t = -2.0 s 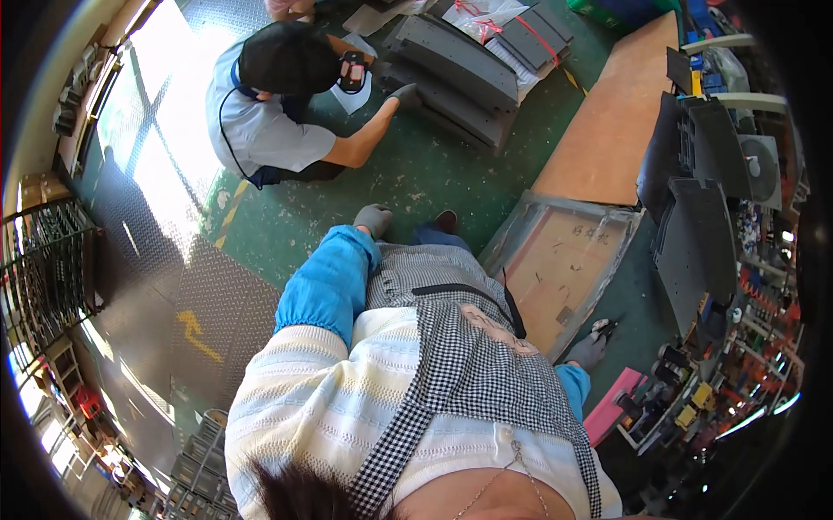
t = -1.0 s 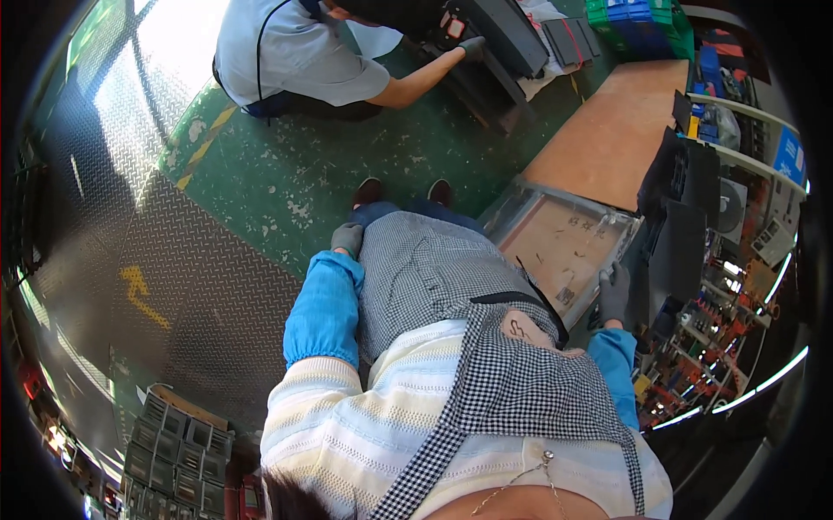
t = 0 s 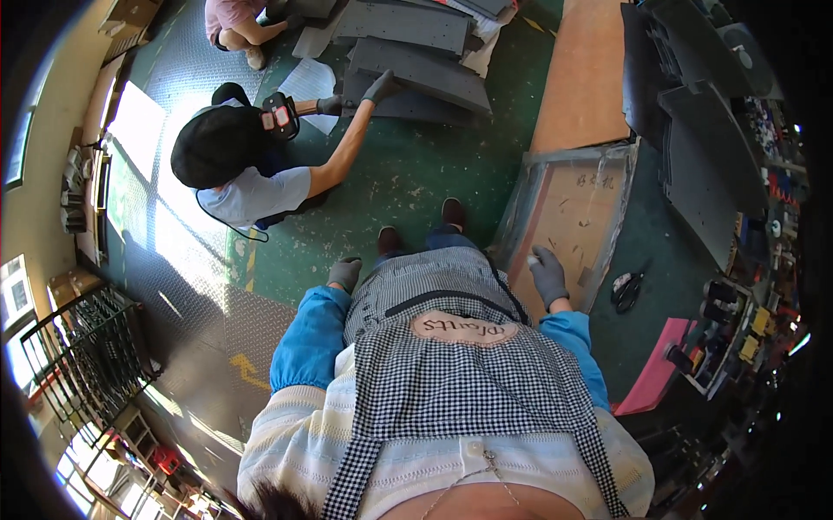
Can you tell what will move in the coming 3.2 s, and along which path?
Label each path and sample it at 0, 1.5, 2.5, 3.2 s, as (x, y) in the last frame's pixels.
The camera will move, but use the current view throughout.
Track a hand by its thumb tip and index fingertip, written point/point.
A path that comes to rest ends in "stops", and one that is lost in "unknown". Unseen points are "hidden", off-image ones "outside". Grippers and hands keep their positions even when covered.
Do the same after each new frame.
black-handled scissors: (629, 289) (629, 289) (629, 285) (629, 268)
left hand: (359, 261)/(359, 257) (365, 225)/(364, 219) (346, 264)/(349, 260) (352, 264)/(351, 257)
right hand: (529, 258)/(533, 246) (543, 196)/(544, 181) (615, 277)/(633, 280) (616, 279)/(634, 280)

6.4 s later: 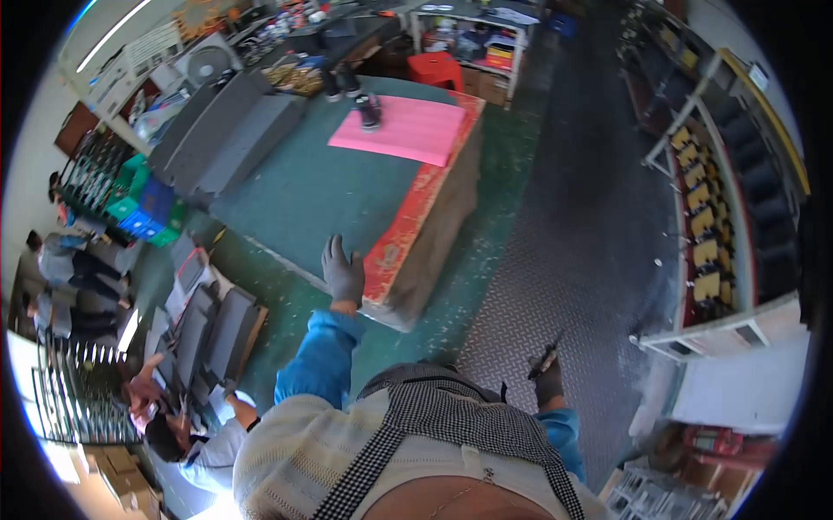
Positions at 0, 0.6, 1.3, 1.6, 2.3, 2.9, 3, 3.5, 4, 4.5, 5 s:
black-handled scissors: (545, 359) (555, 385) (566, 204) (557, 137) (413, 124) stops
left hand: (354, 261)/(338, 246) (405, 168)/(389, 155) (422, 137)/(406, 133) (423, 136)/(408, 133) (416, 137)/(398, 136) stops
right hand: (533, 360)/(537, 356) (554, 365)/(554, 368) (581, 200)/(580, 203) (554, 138)/(550, 132) (420, 121)/(407, 114) (424, 123)/(414, 118) stops

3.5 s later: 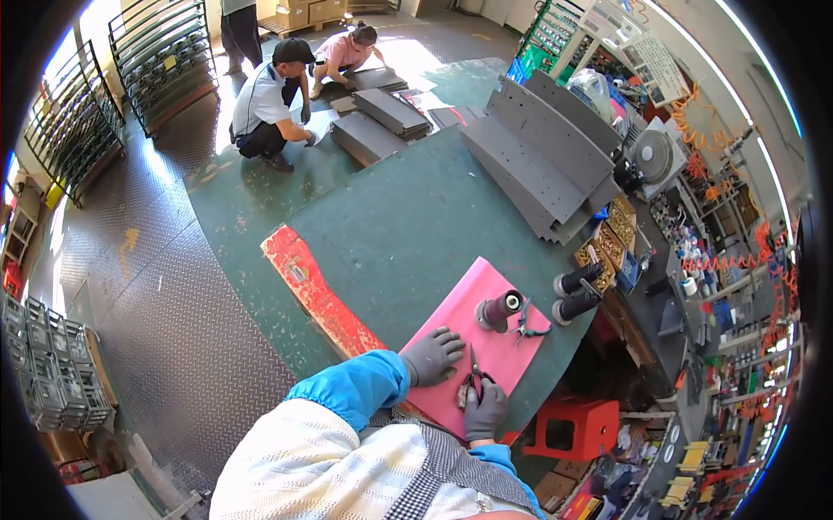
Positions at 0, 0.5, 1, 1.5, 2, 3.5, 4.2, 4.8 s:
black-handled scissors: (474, 377) (474, 382) (474, 378) (471, 375) (475, 374) (488, 379) (418, 195) (411, 179)
left hand: (451, 371)/(461, 352) (453, 371)/(461, 353) (453, 370)/(461, 353) (451, 367)/(459, 351) (453, 367)/(462, 351) (318, 312)/(327, 302) (240, 165)/(243, 156) (220, 192)/(219, 194)
right hand: (473, 391)/(485, 381) (473, 392)/(485, 383) (473, 392)/(485, 382) (472, 389)/(483, 379) (476, 390)/(487, 380) (482, 389)/(500, 378) (405, 186)/(423, 176) (405, 182)/(419, 184)

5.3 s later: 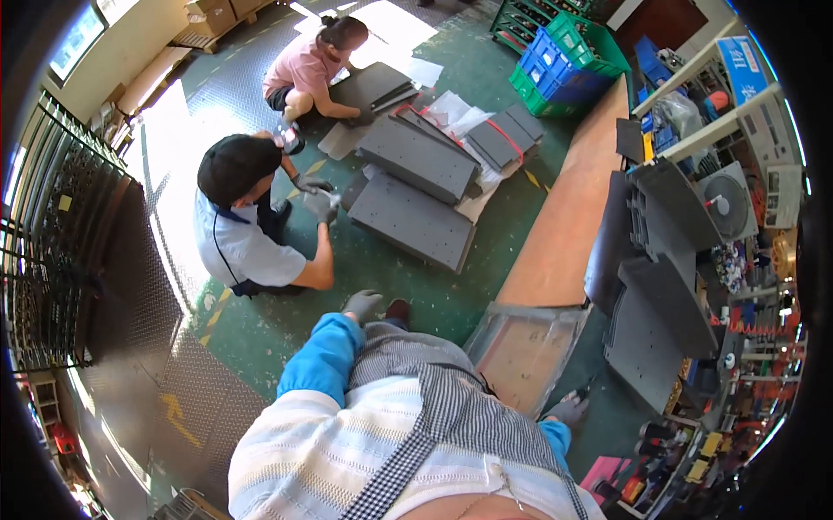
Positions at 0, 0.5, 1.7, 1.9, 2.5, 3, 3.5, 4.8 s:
right hand: (579, 399)/(586, 404) (600, 387)/(606, 391) (571, 401)/(581, 405) (573, 401)/(582, 405) stops

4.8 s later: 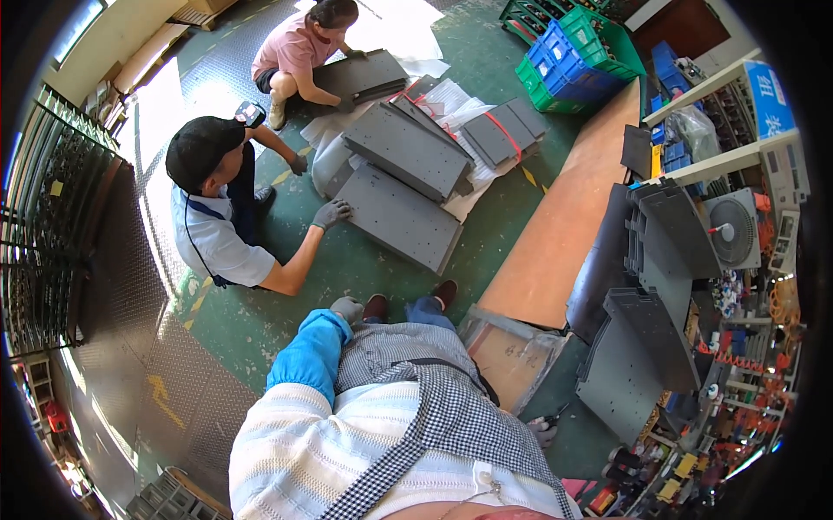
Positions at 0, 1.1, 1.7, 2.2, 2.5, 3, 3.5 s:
left hand: (359, 309)/(357, 306) (362, 312)/(363, 309) (365, 313)/(363, 309) (365, 313)/(366, 311) (365, 313)/(365, 312) (510, 218)/(499, 198) (374, 304)/(369, 303)

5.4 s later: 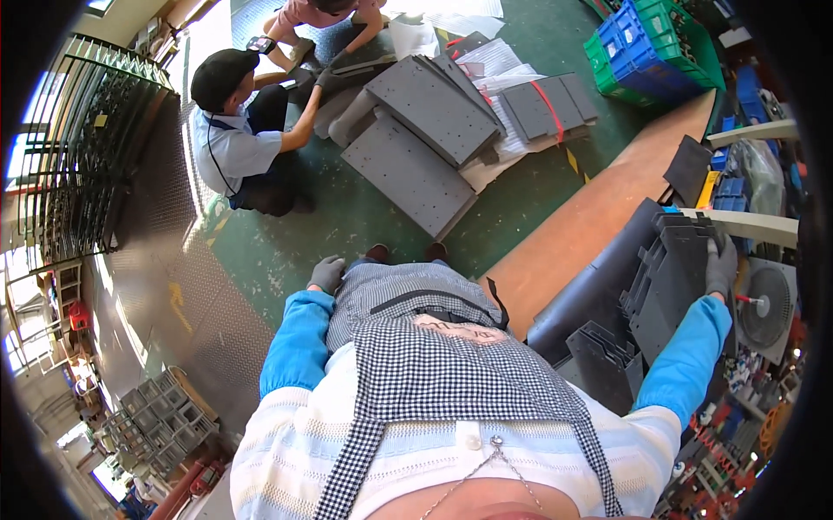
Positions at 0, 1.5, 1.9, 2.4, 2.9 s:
black-handled scissors: hidden (468, 428) (391, 483) (341, 498) (341, 501)
left hand: (337, 263)/(339, 263) (341, 279)/(344, 279) (347, 336)/(353, 329) (290, 343)/(295, 341) (299, 390)/(305, 383)
right hand: (709, 236)/(724, 226) (458, 438)/(464, 438) (380, 483)/(399, 490) (326, 494)/(346, 502) (330, 501)/(348, 504)

